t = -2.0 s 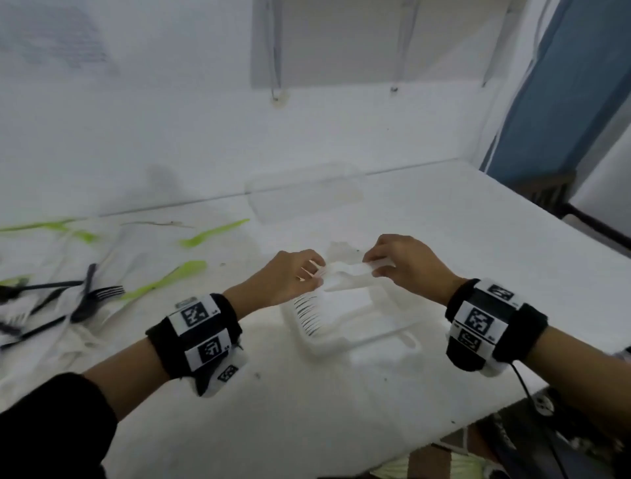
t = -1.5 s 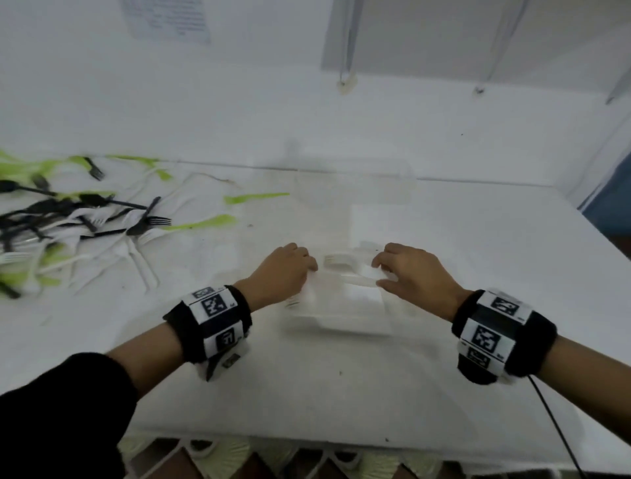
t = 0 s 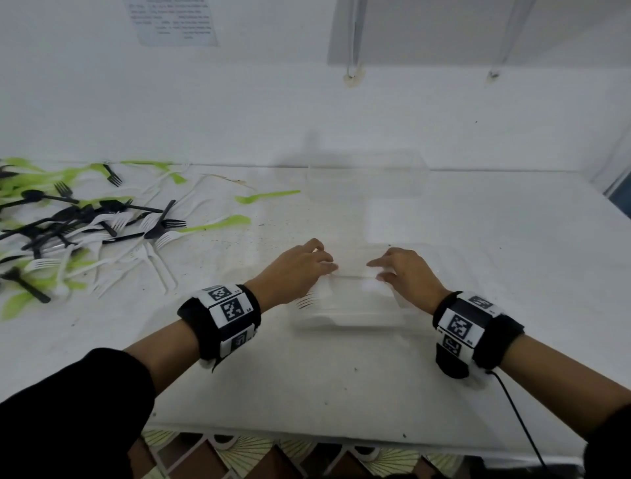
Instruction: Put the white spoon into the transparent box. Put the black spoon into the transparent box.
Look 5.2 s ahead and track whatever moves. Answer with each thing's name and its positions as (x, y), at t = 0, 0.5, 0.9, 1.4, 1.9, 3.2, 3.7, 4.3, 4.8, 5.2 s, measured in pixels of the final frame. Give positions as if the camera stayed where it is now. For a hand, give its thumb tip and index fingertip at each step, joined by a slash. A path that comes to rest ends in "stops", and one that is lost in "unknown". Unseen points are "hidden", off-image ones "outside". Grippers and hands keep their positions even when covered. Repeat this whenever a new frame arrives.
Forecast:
bunch of black plastic spoons: hidden hidden hidden hidden hidden (146, 227) (147, 232) (93, 164) (119, 203) (108, 192)
bunch of black plastic spoons: hidden hidden hidden hidden hidden hidden hidden hidden (64, 196) (62, 177)
left hand: (312, 271)/(333, 268) (308, 261)/(334, 266) (340, 299)/(335, 274) (335, 285)/(342, 267) (319, 265)/(329, 265) (72, 227)/(83, 221) (51, 194)/(61, 192) (78, 211)/(77, 196) (64, 195)/(61, 203) (60, 176)/(75, 177)
right hand: (378, 274)/(365, 261) (381, 270)/(372, 269) (380, 299)/(384, 269) (375, 287)/(372, 269) (362, 272)/(358, 255) (154, 218)/(133, 221) (145, 231)/(137, 231) (90, 162)/(93, 158) (120, 206)/(129, 201) (106, 201)/(117, 201)

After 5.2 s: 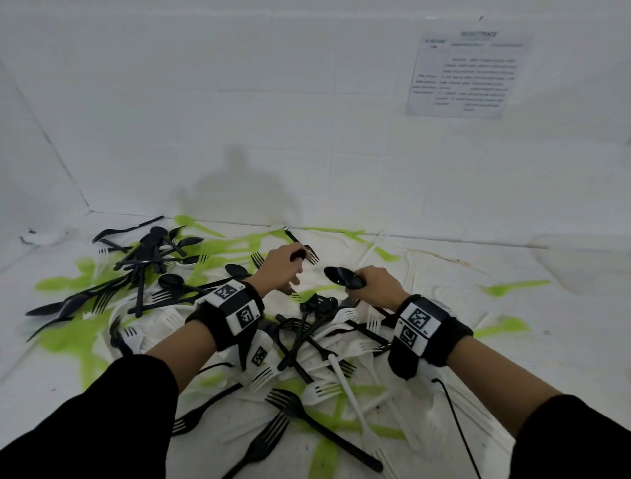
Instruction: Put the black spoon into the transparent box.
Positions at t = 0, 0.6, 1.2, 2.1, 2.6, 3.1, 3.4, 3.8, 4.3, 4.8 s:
bunch of black plastic spoons: (345, 278) (364, 247) (346, 275) (378, 228) (352, 235) (332, 248) (305, 271) (287, 287) (378, 234) (329, 236)
bunch of black plastic spoons: (296, 257) (299, 288) (271, 283) (311, 303) (291, 271) (275, 254) (250, 238) (238, 255) (257, 316) (226, 274)
left hand: (296, 257)/(308, 257) (317, 299)/(302, 299) (294, 274)/(270, 292) (307, 290)/(305, 291) (299, 252)/(318, 249) (288, 248)/(296, 244) (252, 225)/(267, 220) (261, 259)/(257, 262) (257, 329)/(270, 319) (242, 263)/(244, 265)
right hand: (349, 290)/(353, 288) (356, 254)/(357, 263) (337, 293)/(346, 296) (368, 234)/(363, 228) (340, 245)/(337, 241) (315, 253)/(312, 258) (301, 295)/(307, 291) (290, 309)/(304, 298) (358, 231)/(366, 233) (315, 233)/(311, 238)

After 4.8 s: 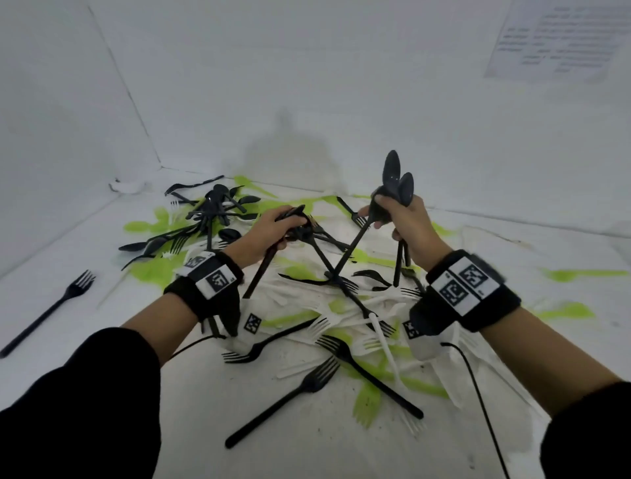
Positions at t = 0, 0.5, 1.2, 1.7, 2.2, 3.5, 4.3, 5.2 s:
bunch of black plastic spoons: (392, 200) (306, 216) (287, 229) (303, 188) (362, 174) (273, 180) (277, 214) (257, 235)
bunch of black plastic spoons: (288, 229) (233, 219) (213, 213) (235, 209) (292, 218) (228, 223) (240, 230) hidden
left hand: (302, 220)/(304, 223) (238, 190)/(245, 187) (244, 203)/(232, 207) (254, 210)/(253, 211) (296, 231)/(290, 217) (253, 204)/(253, 204) (266, 200)/(263, 201) (265, 195)/(264, 209)
right hand: (378, 196)/(375, 200) (290, 227)/(303, 230) (276, 243)/(282, 247) (292, 191)/(301, 196) (344, 165)/(346, 178) (248, 176)/(263, 183) (263, 191)/(258, 203) (265, 208)/(276, 212)

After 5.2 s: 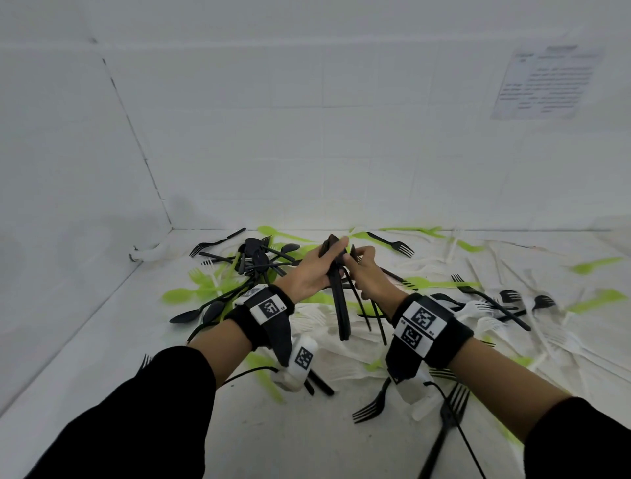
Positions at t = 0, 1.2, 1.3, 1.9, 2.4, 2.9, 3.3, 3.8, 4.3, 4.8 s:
bunch of black plastic spoons: (340, 278) (342, 274) (361, 278) outside outside outside outside outside outside outside
left hand: (344, 238)/(347, 251) (338, 231)/(338, 235) (354, 240)/(354, 244) (627, 313)/(628, 310) outside outside outside outside outside outside
right hand: (344, 250)/(352, 253) (347, 275)/(340, 280) (366, 283)/(362, 284) outside outside outside outside outside outside outside

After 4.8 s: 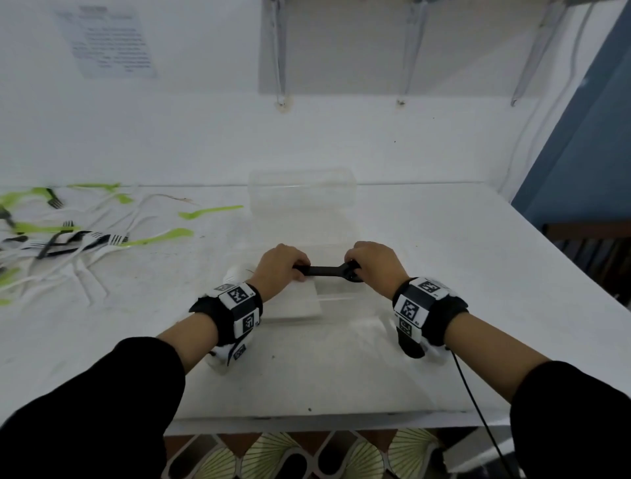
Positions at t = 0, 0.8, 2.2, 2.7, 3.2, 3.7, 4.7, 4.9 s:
bunch of black plastic spoons: (329, 271) (328, 268) (342, 272) hidden hidden hidden hidden hidden
left hand: (303, 277)/(307, 267) (306, 269)/(309, 267) (157, 237)/(164, 231) outside outside outside outside outside
right hand: (355, 267)/(348, 263) (347, 266)/(343, 263) (187, 241)/(183, 232) outside outside outside outside outside

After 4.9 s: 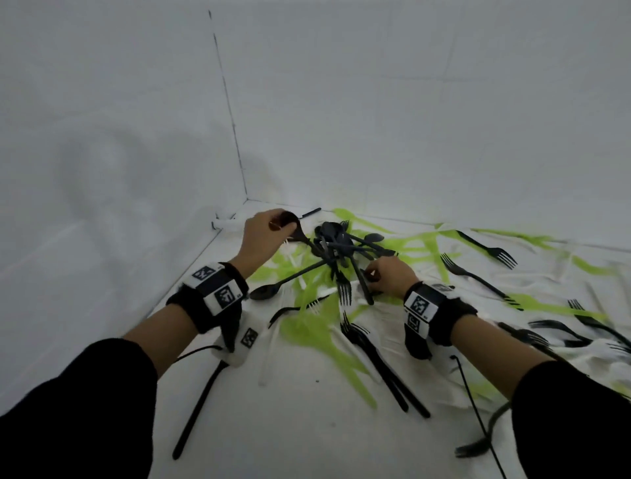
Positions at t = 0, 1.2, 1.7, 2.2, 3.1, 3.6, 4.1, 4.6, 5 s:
bunch of black plastic spoons: (296, 229) (258, 237) (289, 225) (311, 230) (330, 239) (324, 220) (327, 230) (321, 234) (326, 239)
bunch of black plastic spoons: (371, 276) (350, 237) (363, 228) (383, 205) (407, 199) (383, 258) (412, 243) (421, 245) (405, 237)
left hand: (292, 222)/(296, 220) (266, 240)/(257, 242) (297, 204)/(298, 204) (319, 237)/(314, 237) (337, 246)/(327, 244) (337, 204)/(339, 198) (346, 220)/(332, 231) (343, 237)/(334, 239) (358, 273)/(351, 258)
right hand: (367, 282)/(368, 277) (338, 248)/(354, 248) (356, 226)/(361, 229) (359, 192)/(371, 206) (400, 189)/(395, 197) (374, 267)/(394, 264) (400, 249)/(406, 257) (413, 255)/(411, 253) (391, 247)/(405, 253)

